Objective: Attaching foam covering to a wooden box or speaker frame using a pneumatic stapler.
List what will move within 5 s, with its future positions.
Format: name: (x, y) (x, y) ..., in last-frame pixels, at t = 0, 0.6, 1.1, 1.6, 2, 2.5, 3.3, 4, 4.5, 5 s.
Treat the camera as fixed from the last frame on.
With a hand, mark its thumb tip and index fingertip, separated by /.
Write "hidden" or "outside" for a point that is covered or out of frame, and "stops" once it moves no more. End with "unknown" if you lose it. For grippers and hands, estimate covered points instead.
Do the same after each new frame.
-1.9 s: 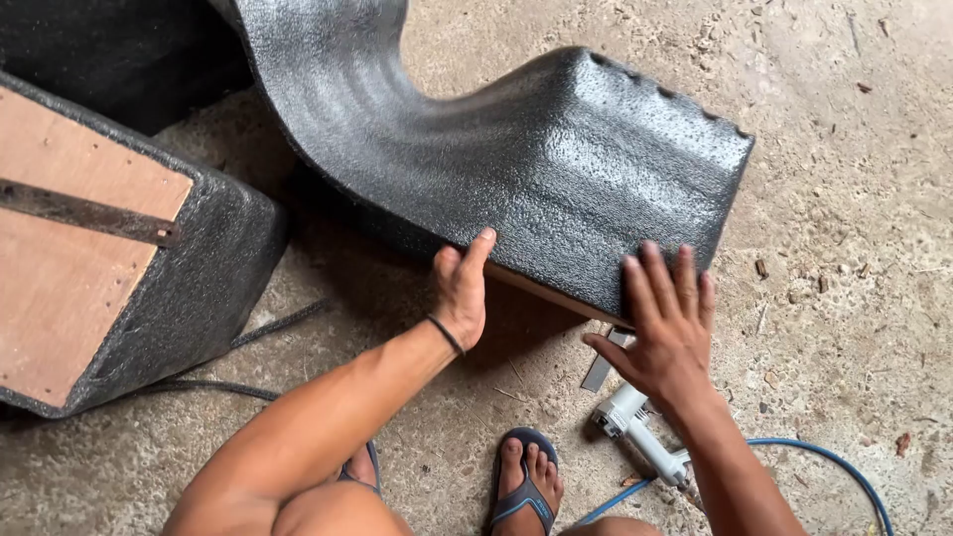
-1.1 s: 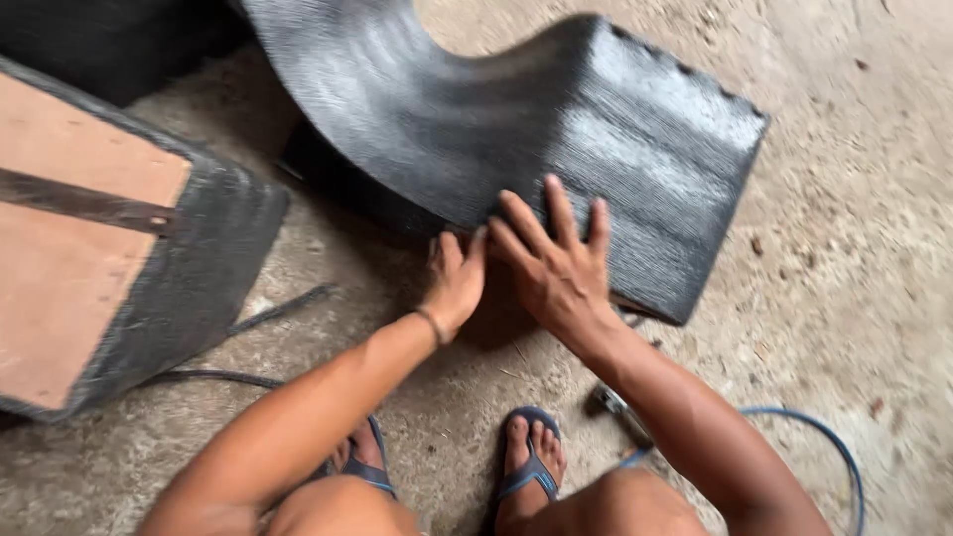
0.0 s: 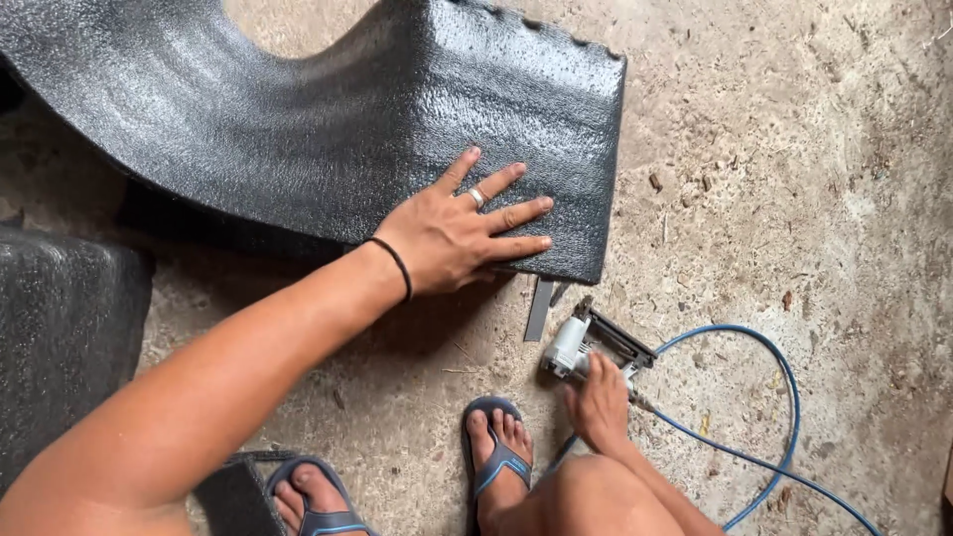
wooden box with black foam sheet: (484, 149) (501, 125) (500, 111) (505, 118) (510, 112) (510, 119) (520, 123) stops
gray pneumatic stapler with blue hose: (593, 351) (721, 336) (740, 233) (740, 227) (770, 226) (717, 237) (726, 265) (646, 257) (638, 254) (643, 247)
left hand: (494, 283)/(559, 241) (554, 212)/(624, 195) (561, 213)/(621, 196) (558, 201)/(626, 192) (584, 211)/(597, 208) (579, 208)/(569, 228) (526, 241)/(543, 249) (527, 231)/(529, 245) (524, 230)/(527, 244) (528, 225)/(528, 238)
right hand: (567, 387)/(596, 350) (708, 349)/(713, 355) (722, 257)/(719, 251) (725, 257)/(721, 249) (745, 246)/(741, 240) (697, 263)/(698, 255) (697, 276)/(703, 275) (641, 281)/(646, 277) (642, 280)/(646, 279) (646, 273)/(647, 268)

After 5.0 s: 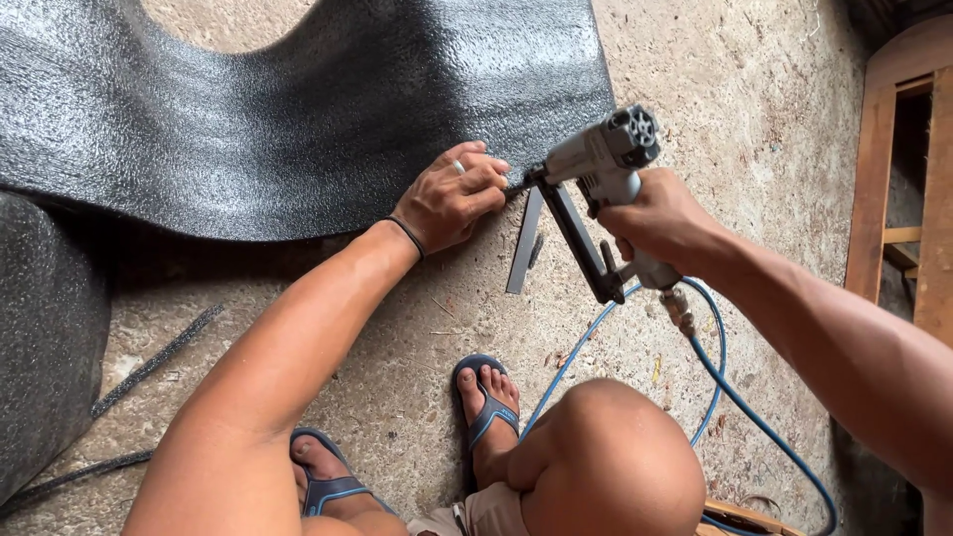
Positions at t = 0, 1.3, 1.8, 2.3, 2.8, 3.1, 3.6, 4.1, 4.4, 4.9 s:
wooden box with black foam sheet: (476, 89) (486, 85) (487, 85) (478, 82) (492, 62) (472, 55) (451, 72) (413, 89) (408, 89) (453, 167)
gray pneumatic stapler with blue hose: (608, 191) (624, 200) (613, 199) (623, 264) (575, 332) (599, 362) stops
left hand: (495, 190)/(496, 202) (498, 188)/(506, 183) (497, 189)/(500, 185) (483, 202)/(497, 187) (473, 159)/(467, 135) (520, 284)/(502, 264) (474, 172)/(465, 220) outside outside (415, 118)/(393, 53)
right hand: (607, 224)/(608, 220) (614, 230)/(613, 219) (604, 233)/(600, 192) (613, 278)/(614, 268) (557, 350)/(570, 317) (608, 144)/(625, 129) (576, 89)/(587, 116) (545, 171)/(540, 164) (522, 96)/(520, 99) (497, 238)/(538, 218)

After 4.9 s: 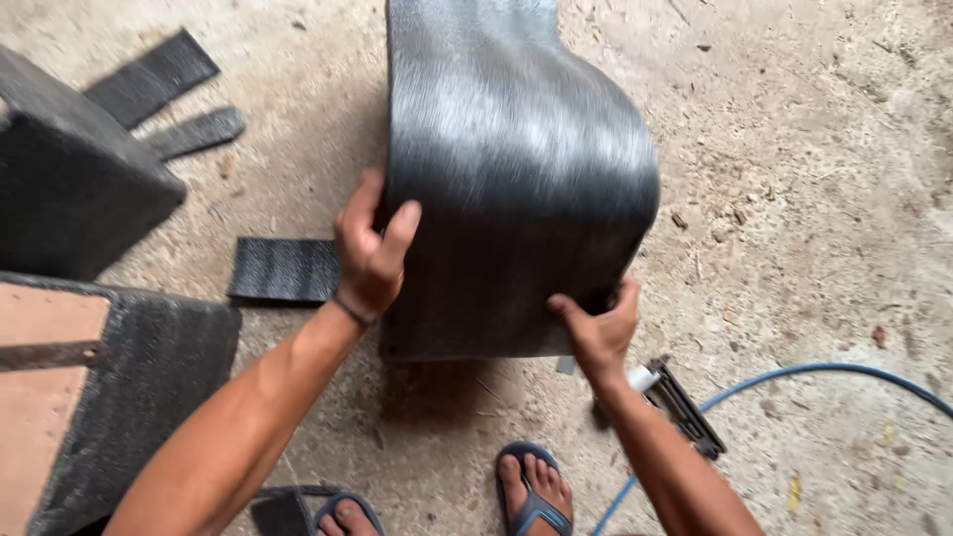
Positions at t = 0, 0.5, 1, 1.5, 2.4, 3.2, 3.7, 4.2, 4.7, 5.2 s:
wooden box with black foam sheet: (506, 238) (446, 245) (453, 254) (452, 252) (476, 260) (464, 262) (468, 263) (477, 269) stops
gray pneumatic stapler with blue hose: (670, 405) (670, 405) (670, 405) (670, 405) (670, 405) (670, 405) (705, 405) (684, 405) (597, 343) (606, 343)
left hand: (411, 206)/(405, 168) (342, 304)/(309, 273) (355, 291)/(343, 271) (475, 380)/(454, 305) (598, 389)/(591, 274) (609, 249)/(599, 218) (610, 228)/(589, 219) (606, 222)/(588, 212) (602, 218)/(586, 209) (601, 216)/(588, 204)
right hand: (555, 296)/(598, 275) (534, 387)/(549, 325) (540, 245)/(556, 201) (551, 218)/(549, 219) (593, 203)/(580, 214) (579, 223)/(570, 228) (637, 452)/(662, 420) (688, 449)/(697, 426) (663, 430)/(663, 409) (681, 424)/(687, 407)

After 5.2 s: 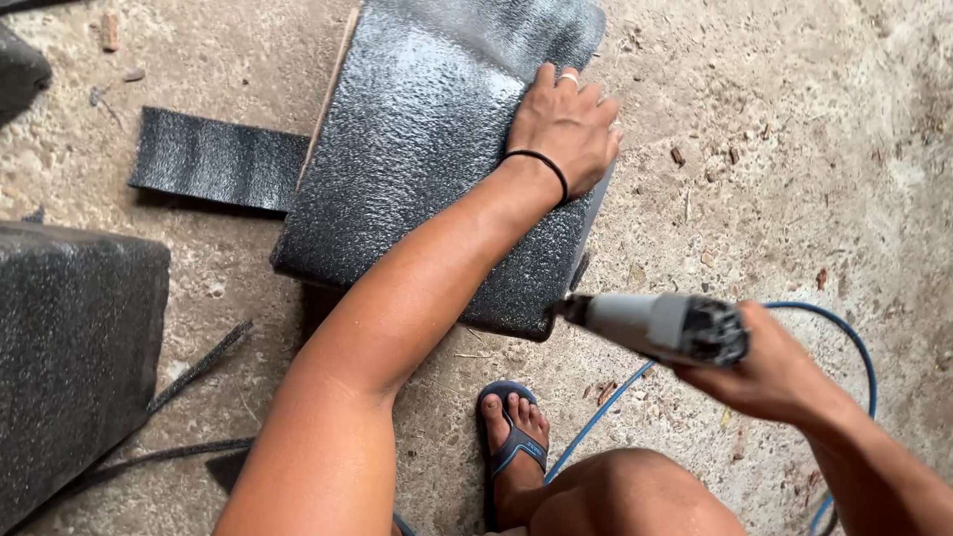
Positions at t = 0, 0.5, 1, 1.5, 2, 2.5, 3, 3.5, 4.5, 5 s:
wooden box with black foam sheet: (444, 171) (444, 172) (443, 168) (442, 173) (443, 174) (440, 176) (442, 175) (438, 175) (433, 180) (425, 182)
gray pneumatic stapler with blue hose: (663, 331) (668, 281) (665, 263) (695, 222) (687, 219) (713, 195) (684, 213) (678, 219) (615, 284) (598, 314)
left hand: (618, 129)/(600, 108) (620, 126)/(596, 115) (621, 124)/(599, 110) (620, 122)/(596, 117) (621, 118)/(597, 116) (604, 116)/(584, 138) (613, 119)/(584, 141) (598, 111)/(581, 139) (608, 118)/(579, 142) (604, 114)/(575, 131)
right hand: (671, 370)/(676, 350) (666, 319)/(669, 290) (685, 308)/(692, 292) (698, 272)/(699, 217) (694, 264)/(690, 220) (708, 249)/(706, 198) (686, 262)/(687, 227) (690, 261)/(689, 226) (617, 316)/(619, 278) (597, 280)/(599, 277)

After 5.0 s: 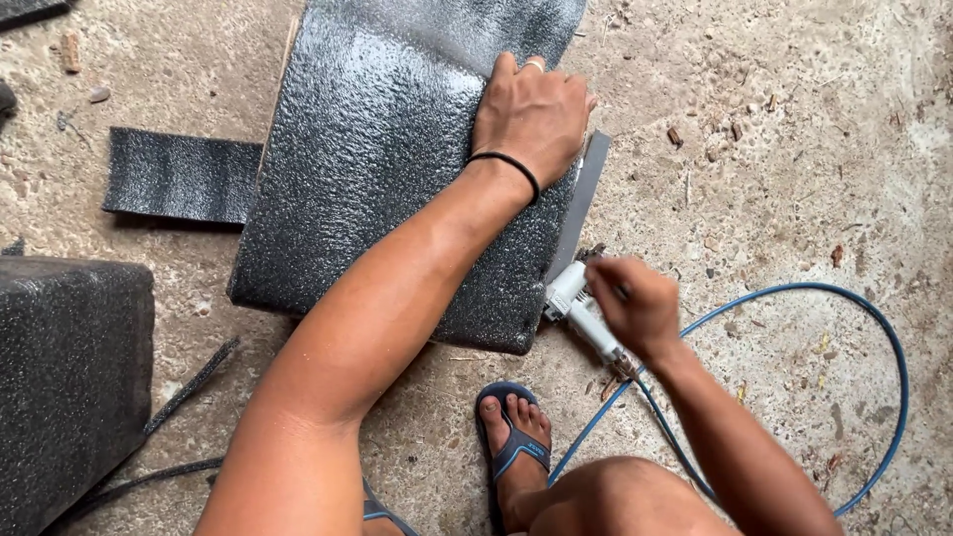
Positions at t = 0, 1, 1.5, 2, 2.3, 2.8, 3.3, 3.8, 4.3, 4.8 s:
gray pneumatic stapler with blue hose: (591, 310) (591, 310) (591, 310) (589, 293) (675, 277) (651, 243) (649, 236) (701, 179) (671, 167) (664, 162)
left hand: (591, 101)/(561, 120) (584, 98)/(560, 114) (556, 101)/(553, 125) (575, 96)/(554, 112) (547, 97)/(547, 120) (564, 96)/(552, 120) (555, 91)/(553, 114) (554, 100)/(552, 127) (556, 103)/(553, 120) (568, 98)/(556, 114)
right hand: (588, 274)/(591, 271) (572, 226)/(555, 216) (683, 217)/(672, 199) (589, 318)/(604, 284) (659, 312)/(670, 279) (634, 276)/(651, 245) (633, 262)/(642, 234) (680, 219)/(696, 181) (648, 205)/(663, 165) (639, 205)/(657, 163)

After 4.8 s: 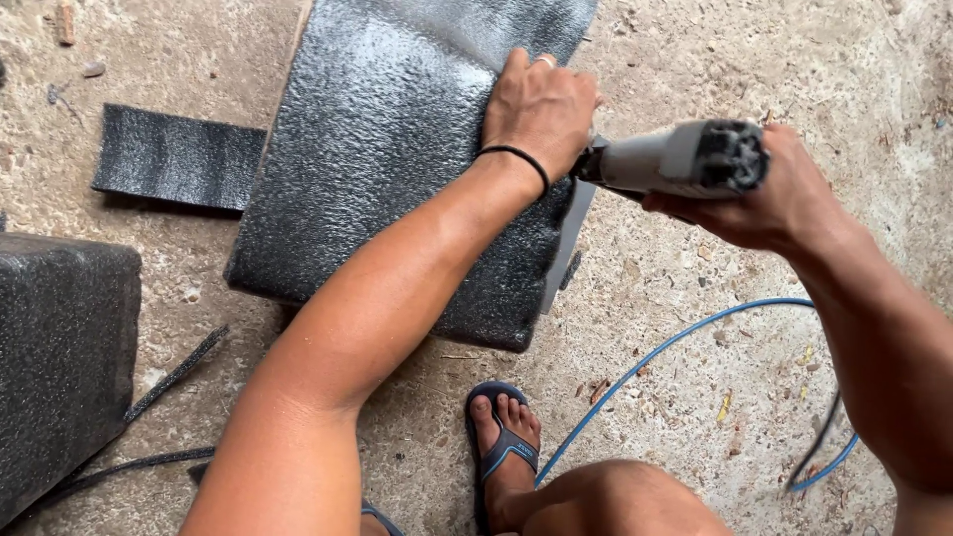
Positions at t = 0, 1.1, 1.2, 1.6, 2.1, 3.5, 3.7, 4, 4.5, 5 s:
wooden box with black foam sheet: (405, 174) (451, 167) (457, 165) (484, 168) (490, 167) (468, 146) (455, 150) (417, 159) (420, 146) (484, 137)
gray pneumatic stapler with blue hose: (677, 164) (630, 332) (622, 335) (616, 342) (605, 342) (603, 323) stops
left hand: (583, 100)/(570, 116) (591, 105)/(564, 111) (591, 105)/(563, 114) (600, 104)/(581, 104) (585, 109)/(593, 97) (276, 180)/(279, 152) (250, 148)/(267, 132) (245, 200)/(255, 151) (351, 297)/(347, 266) (427, 291)/(426, 289)
right hand: (652, 206)/(670, 165) (606, 339)/(619, 307) (580, 356)/(608, 310) (570, 358)/(603, 316) (563, 360)/(595, 318) (567, 283)/(591, 246) (426, 360)/(460, 266) (412, 333)/(458, 258) (410, 316)/(439, 254) (538, 285)/(523, 249)

